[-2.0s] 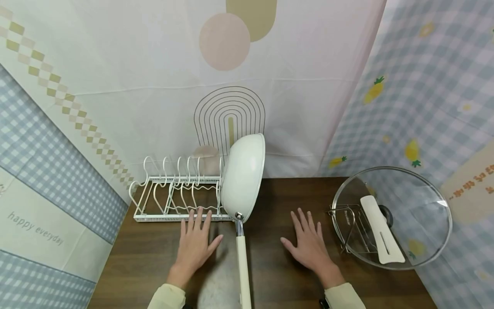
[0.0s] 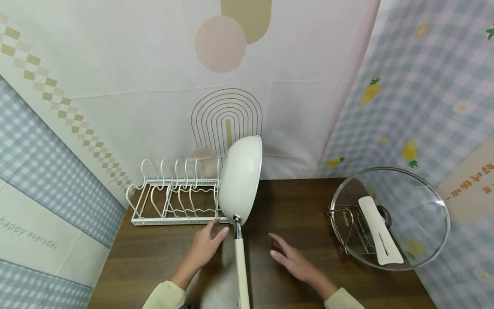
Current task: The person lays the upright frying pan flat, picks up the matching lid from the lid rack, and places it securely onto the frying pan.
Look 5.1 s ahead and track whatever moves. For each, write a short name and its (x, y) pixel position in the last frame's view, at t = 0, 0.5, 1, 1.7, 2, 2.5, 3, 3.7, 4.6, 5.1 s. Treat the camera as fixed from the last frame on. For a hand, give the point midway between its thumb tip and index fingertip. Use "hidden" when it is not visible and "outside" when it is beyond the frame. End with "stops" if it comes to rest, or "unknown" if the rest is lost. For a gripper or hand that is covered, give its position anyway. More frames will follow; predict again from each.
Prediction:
left hand: (226, 222) (230, 223) (234, 224) (244, 231) (248, 231) stops
right hand: (272, 241) (267, 251) (256, 260) (247, 270) (242, 273) (242, 275) (239, 276) (237, 279) (237, 281) (240, 274)

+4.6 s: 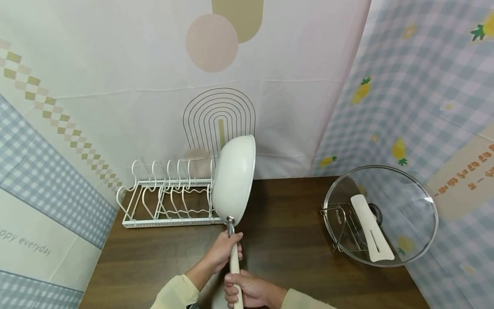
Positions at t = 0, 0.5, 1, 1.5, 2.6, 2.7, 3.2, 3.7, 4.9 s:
white frying pan with dark interior: (234, 181) (234, 182) (234, 182) (233, 181) (234, 173) (234, 173) (235, 171) (233, 169) (226, 155)
left hand: (243, 236) (242, 235) (243, 235) (245, 236) (246, 232) (246, 231) (247, 230) (246, 229) (245, 225)
right hand: (232, 282) (235, 275) (237, 274) (239, 276) (242, 273) stops

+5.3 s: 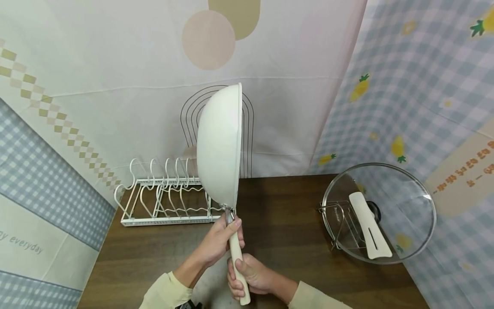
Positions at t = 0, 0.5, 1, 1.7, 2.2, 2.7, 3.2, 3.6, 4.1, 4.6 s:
white frying pan with dark interior: (221, 149) (219, 147) (220, 148) (224, 150) (231, 150) (237, 154) (241, 156) (246, 160) (252, 161) (260, 161)
left hand: (243, 222) (243, 222) (246, 224) (249, 225) (252, 225) (253, 227) (256, 226) (262, 227) (265, 227) (265, 227)
right hand: (239, 267) (240, 268) (243, 269) (248, 270) (250, 272) (249, 276) stops

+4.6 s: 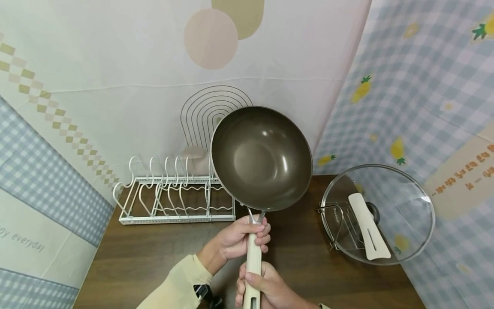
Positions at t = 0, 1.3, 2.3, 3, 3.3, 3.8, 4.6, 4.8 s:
white frying pan with dark interior: (261, 160) (272, 170) (276, 174) (278, 172) (279, 173) (283, 176) (282, 180) (283, 180)
right hand: (246, 277) (245, 278) (247, 276) (248, 277) (253, 281) (280, 249) (321, 179) (328, 171)

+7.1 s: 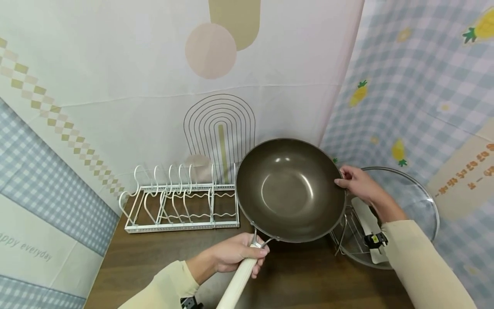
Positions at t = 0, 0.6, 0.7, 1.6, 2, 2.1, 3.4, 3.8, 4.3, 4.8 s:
white frying pan with dark interior: (289, 191) (288, 198) (289, 199) (288, 206) (289, 211) (290, 212) (287, 227) (286, 229) (285, 232) (284, 233)
left hand: (268, 255) (255, 258) (253, 257) (241, 247) (240, 243) (240, 244) (236, 248) (235, 248) (234, 248) (231, 250)
right hand: (342, 180) (342, 191) (342, 193) (339, 211) (340, 220) (340, 222) (333, 242) (332, 245) (331, 248) (328, 252)

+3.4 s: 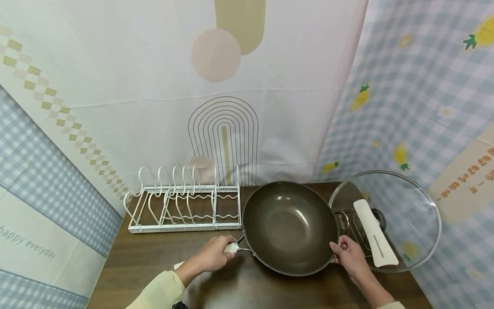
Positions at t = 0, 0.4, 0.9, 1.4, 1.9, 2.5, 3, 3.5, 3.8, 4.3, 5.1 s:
left hand: (238, 249) (237, 249) (236, 249) (233, 251) (233, 251) (233, 252) (233, 249) (237, 232) (241, 226) (251, 225) (277, 222)
right hand: (335, 245) (334, 247) (333, 251) (330, 255) (331, 251) (331, 250) (330, 251) (335, 248) (337, 242) (344, 234) (367, 221)

